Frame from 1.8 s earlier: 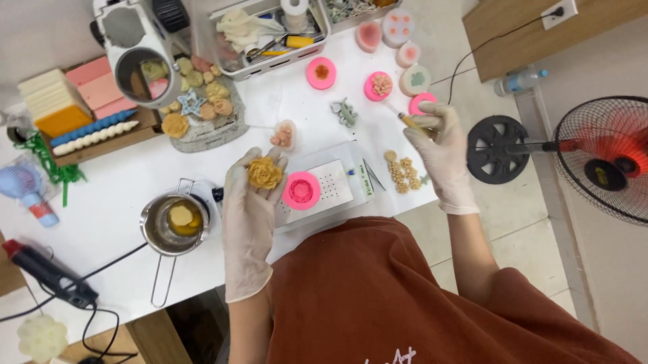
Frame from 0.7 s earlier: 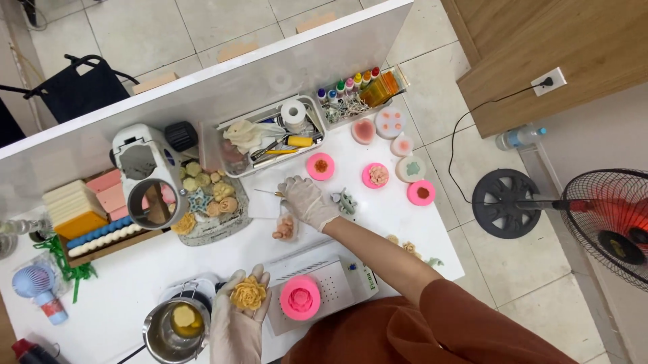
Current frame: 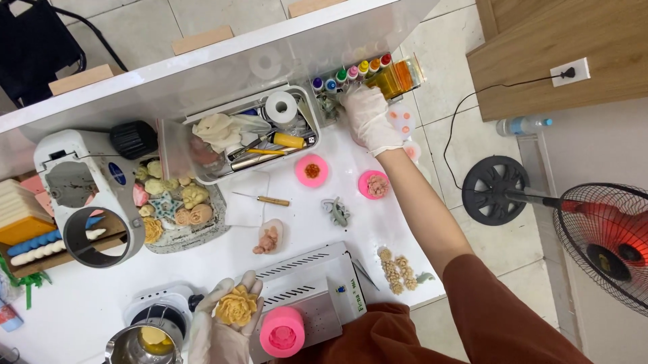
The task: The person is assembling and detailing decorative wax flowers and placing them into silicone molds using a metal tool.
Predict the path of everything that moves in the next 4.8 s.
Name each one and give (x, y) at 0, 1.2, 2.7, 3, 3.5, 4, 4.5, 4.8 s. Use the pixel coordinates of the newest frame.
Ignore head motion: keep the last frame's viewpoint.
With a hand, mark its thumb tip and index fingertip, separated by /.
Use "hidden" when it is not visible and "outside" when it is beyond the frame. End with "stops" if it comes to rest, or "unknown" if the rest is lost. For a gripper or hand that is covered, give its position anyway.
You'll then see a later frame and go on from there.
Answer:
yellow wax flower: (237, 306) (246, 302) (256, 337) outside outside outside outside outside
left hand: (212, 289)/(228, 281) (227, 288)/(236, 283) (199, 345)/(253, 307) outside/(255, 342) outside/(276, 361) outside outside outside
right hand: (340, 108)/(341, 100) (355, 107)/(354, 95) (370, 212)/(389, 212) (364, 308)/(375, 279) outside/(334, 363) outside outside outside

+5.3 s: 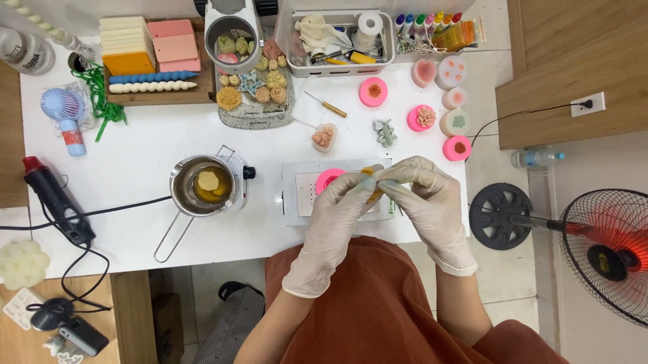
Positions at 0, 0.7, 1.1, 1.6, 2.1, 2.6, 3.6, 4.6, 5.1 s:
yellow wax flower: (372, 183) (351, 167) (350, 168) (353, 166) (350, 160) (350, 160) (356, 158) stops
left hand: (367, 183)/(374, 180) (338, 166)/(349, 143) (339, 166)/(348, 144) (344, 166)/(353, 146) (334, 164)/(342, 140) (344, 167)/(344, 140) (352, 167)/(348, 139) (353, 170)/(346, 141) (355, 172)/(348, 142)
right hand: (383, 190)/(383, 181) (372, 174)/(375, 162) (365, 178)/(371, 164) (364, 177)/(370, 163) (367, 177)/(372, 159) (370, 178)/(370, 162) (370, 176)/(373, 162) stops

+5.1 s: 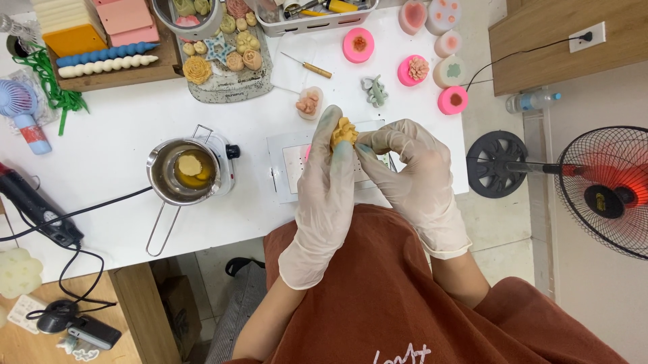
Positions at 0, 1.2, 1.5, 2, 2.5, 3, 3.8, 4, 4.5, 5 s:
left hand: (344, 149)/(331, 113) (338, 147)/(331, 115) (336, 145)/(334, 113) (333, 140)/(338, 116) (338, 143)/(336, 118) (340, 142)/(338, 122) (344, 147)/(338, 123) stops
right hand: (363, 153)/(365, 140) (363, 157)/(364, 135) (363, 157)/(367, 132) (370, 158)/(368, 127) (370, 158)/(370, 131) stops

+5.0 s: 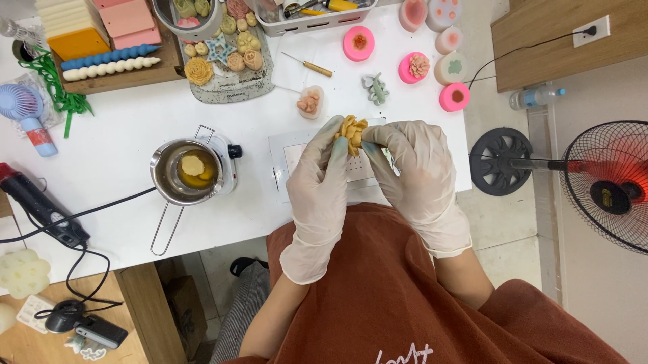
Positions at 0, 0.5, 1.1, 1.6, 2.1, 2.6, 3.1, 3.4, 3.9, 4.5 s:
yellow wax flower: (352, 133) (343, 129) (313, 134) (275, 117) (281, 99) (328, 108) (342, 115) (345, 114) (342, 115) (338, 114)
wooden-handled metal awl: (308, 64) (308, 64) (308, 64) (312, 68) (345, 21) (396, 66) (420, 111) (428, 115) (422, 120) (410, 124)
short white candle wick: hidden (353, 139) hidden hidden hidden (335, 122) (348, 132) (351, 130) (348, 128) (346, 128)
left hand: (344, 147)/(337, 121) (325, 137)/(326, 114) (280, 132)/(304, 111) (246, 115)/(267, 99) (258, 98)/(274, 80) (309, 110)/(323, 82) (327, 119)/(335, 88) (330, 117)/(339, 87) (329, 117)/(337, 87) (327, 119)/(332, 90)
right hand: (368, 147)/(373, 132) (369, 156)/(377, 128) (383, 88)/(385, 67) (329, 74)/(329, 64) (346, 38)/(349, 32) (453, 112)/(432, 111) (474, 156)/(441, 133) (473, 157)/(438, 138) (459, 157)/(429, 139) (449, 167)/(408, 154)

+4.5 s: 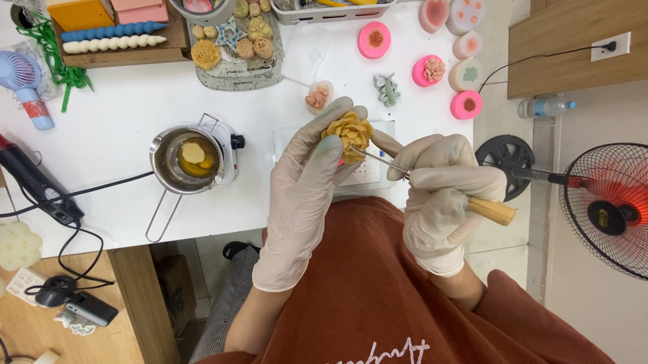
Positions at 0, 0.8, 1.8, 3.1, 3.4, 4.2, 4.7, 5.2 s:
wooden-handled metal awl: (426, 182) (404, 191) (395, 189) (396, 189) (395, 187) (394, 187) (394, 185) (391, 189)
right hand: (457, 213)/(415, 185) (413, 229)/(382, 190) (391, 214)/(373, 183) (387, 199)/(373, 180) (383, 193)/(373, 177) (381, 194)/(371, 178) (382, 188)/(372, 175) (382, 187)/(376, 174)

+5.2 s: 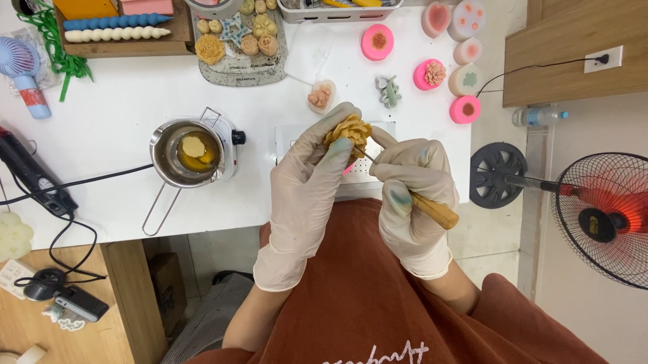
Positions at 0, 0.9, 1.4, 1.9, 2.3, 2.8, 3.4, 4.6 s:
yellow wax flower: (349, 134) (352, 136) (352, 136) (344, 130) (335, 126) (312, 125) (255, 128) (235, 115)
wooden-handled metal awl: (397, 180) (398, 183) (398, 186) (416, 189) (512, 150) (426, 97) (345, 77) (258, 63)
left hand: (347, 145)/(347, 112) (349, 149)/(349, 113) (351, 150)/(350, 113) (339, 136)/(341, 106) (306, 123)/(330, 95) (278, 115)/(316, 109) (244, 131)/(247, 108) (184, 115)/(239, 109)
right hand: (386, 181)/(379, 169) (385, 188)/(380, 171) (383, 186)/(379, 170) (401, 181)/(399, 166) (498, 151)/(491, 139) (421, 120)/(419, 98) (347, 86)/(340, 78) (232, 141)/(220, 96)

